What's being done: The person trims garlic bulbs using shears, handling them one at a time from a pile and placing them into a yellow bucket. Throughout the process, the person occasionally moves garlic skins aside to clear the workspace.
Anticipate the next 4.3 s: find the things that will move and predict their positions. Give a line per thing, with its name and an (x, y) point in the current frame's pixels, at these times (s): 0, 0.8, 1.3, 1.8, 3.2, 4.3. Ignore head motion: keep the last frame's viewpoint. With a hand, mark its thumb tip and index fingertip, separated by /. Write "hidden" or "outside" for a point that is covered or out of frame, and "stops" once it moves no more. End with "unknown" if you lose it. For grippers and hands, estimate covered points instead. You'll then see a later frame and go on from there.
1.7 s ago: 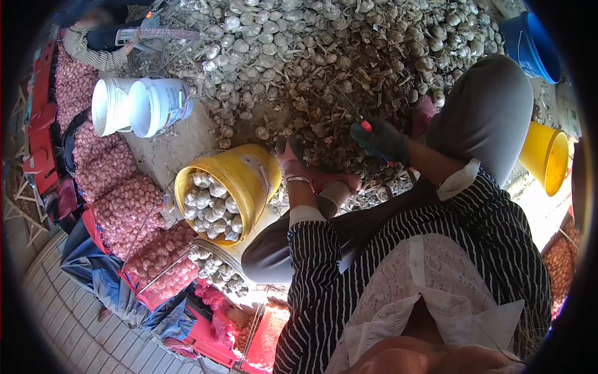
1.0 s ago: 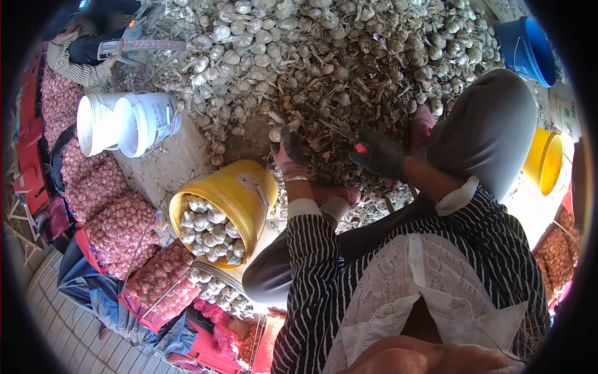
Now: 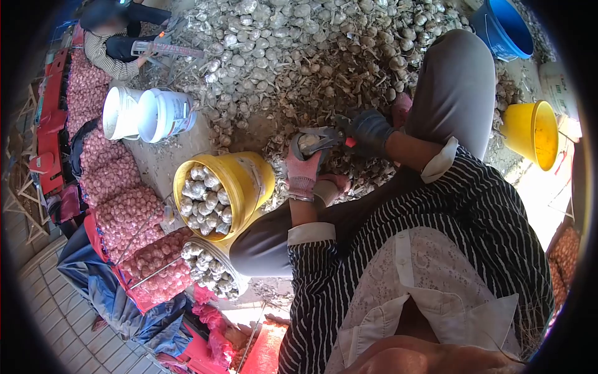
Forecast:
red-handled shears: (336, 139) (334, 112) (328, 107) (331, 112) (330, 138) (338, 144)
garlic bulb: hidden hidden hidden hidden (296, 137) (304, 146)
left hand: (320, 150)/(303, 135) (258, 145)/(259, 140) (212, 132)/(209, 139) (223, 127)/(219, 136) (316, 137)/(302, 130) (321, 150)/(276, 140)
right hand: (353, 143)/(344, 120) (328, 126)/(333, 130) (321, 116)/(321, 118) (322, 120)/(325, 122) (338, 154)/(342, 136) (353, 153)/(345, 122)

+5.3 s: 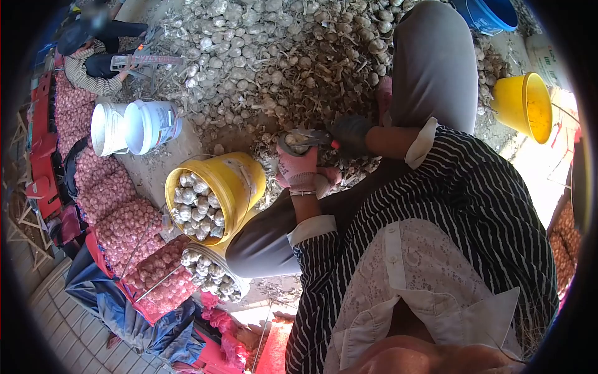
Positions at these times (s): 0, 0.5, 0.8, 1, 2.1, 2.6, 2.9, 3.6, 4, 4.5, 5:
red-handled shears: (324, 139) (331, 125) (321, 104) (314, 83) (306, 115) (316, 136) (321, 138) (315, 133) (317, 134) (325, 104) (317, 100)
garlic bulb: hidden hidden hidden hidden (278, 122) (280, 140) (288, 138) (267, 146) (290, 141) (186, 188) hidden
left hand: (314, 142)/(285, 135) (315, 141)/(291, 127) (221, 182)/(222, 176) (268, 136)/(268, 139) (292, 136)/(284, 128) (291, 135)/(273, 132) (297, 138)/(278, 135) (255, 150)/(272, 142) (276, 138)/(299, 131) (182, 197)/(185, 177) (250, 110)/(248, 108)
right hand: (343, 147)/(332, 128) (348, 134)/(347, 126) (316, 120)/(324, 122) (311, 98)/(313, 112) (325, 126)/(321, 98) (336, 147)/(332, 120) (334, 151)/(335, 131) (328, 147)/(325, 135) (327, 146)/(319, 127) (317, 122)/(324, 126) (311, 115)/(316, 118)

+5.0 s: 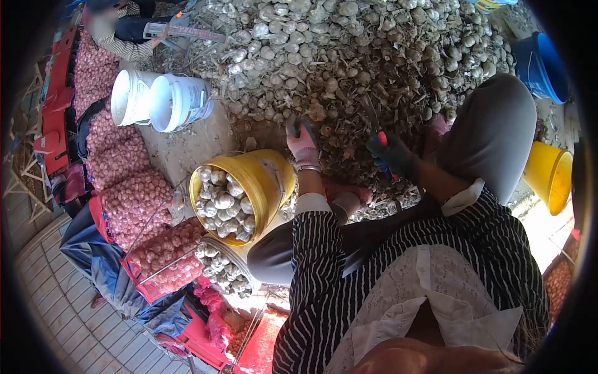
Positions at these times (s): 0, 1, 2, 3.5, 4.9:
red-handled shears: (377, 129) (361, 146) (377, 142) (389, 118) (377, 157)
garlic bulb: (317, 112) (322, 140) (343, 162) hidden hidden
left hand: (303, 118)/(298, 114) (329, 148)/(314, 132) (359, 172)/(355, 161) (323, 112)/(325, 111) (348, 170)/(339, 152)
right hand: (369, 144)/(372, 146) (372, 162)/(373, 125) (383, 160)/(383, 152) (376, 131)/(376, 135) (397, 172)/(385, 143)

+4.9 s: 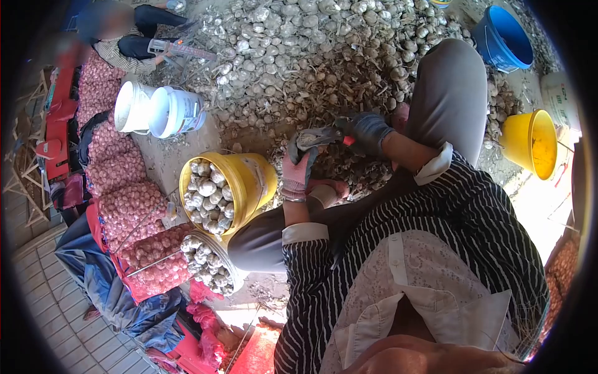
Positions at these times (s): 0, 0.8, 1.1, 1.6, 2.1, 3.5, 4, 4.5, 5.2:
red-handled shears: (336, 136) (343, 124) (336, 141) (338, 137) (340, 122) (345, 98) (328, 127) (337, 136) (335, 139)
garlic bulb: (306, 141) (297, 143) (286, 143) (312, 136) (285, 140) hidden hidden hidden hidden
garlic bulb: hidden hidden hidden hidden hidden (311, 100) (296, 126) (309, 133) (309, 140)
left hand: (311, 149)/(303, 134) (302, 146)/(298, 138) (279, 145)/(287, 135) (300, 140)/(315, 134) (273, 148)/(282, 137) (315, 101)/(312, 96) (304, 138)/(277, 120) (313, 144)/(284, 124) (320, 146)/(292, 130)
right hand: (356, 147)/(343, 123) (351, 139)/(350, 128) (338, 157)/(341, 146) (340, 153)/(345, 146) (336, 137)/(341, 141) (334, 109)/(335, 107) (341, 141)/(337, 118) (352, 152)/(349, 131) (352, 153)/(347, 136)

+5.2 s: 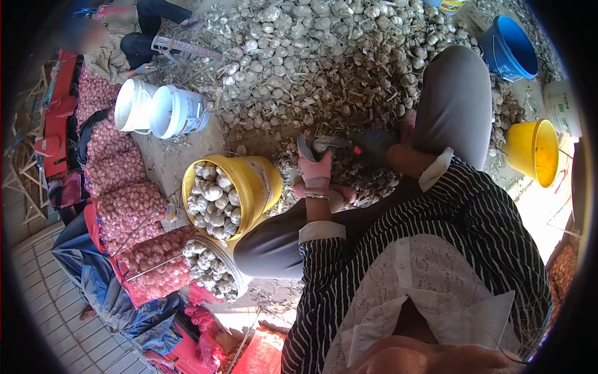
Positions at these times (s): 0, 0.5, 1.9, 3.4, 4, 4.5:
red-handled shears: (347, 145) (344, 153) (348, 118) (339, 142) (338, 145) (351, 124)
garlic bulb: (320, 145) (303, 153) hidden hidden hidden hidden
left hand: (331, 152)/(303, 135) (297, 153)/(306, 153) (307, 122)/(308, 117) (320, 151)/(304, 142) (308, 143)/(320, 138) (219, 195)/(225, 166)
right hand: (363, 159)/(358, 142) (357, 166)/(351, 140) (337, 129)/(340, 133) (358, 157)/(352, 136) (338, 161)/(340, 153) (342, 137)/(346, 148)

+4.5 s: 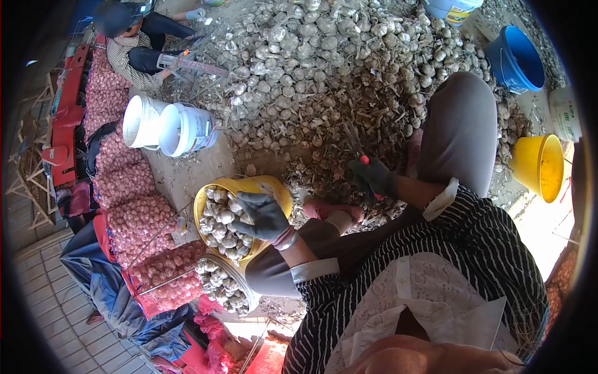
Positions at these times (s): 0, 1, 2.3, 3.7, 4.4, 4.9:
red-handled shears: (360, 151) (349, 141) (349, 167) (363, 142) (355, 141) (349, 165)
garlic bulb: hidden (273, 48) (313, 162) hidden hidden hidden
garlic bulb: hidden hidden hidden (326, 128) (316, 124) (321, 165)
left hand: (233, 224)/(238, 195) (276, 45)/(273, 47) (318, 174)/(310, 157) (310, 162)/(303, 154) (321, 129)/(320, 125) (326, 171)/(316, 159)
right hand: (350, 165)/(354, 176) (339, 153)/(345, 154) (354, 182)/(352, 157) (353, 153)/(357, 162) (347, 153)/(350, 154) (364, 180)/(359, 150)

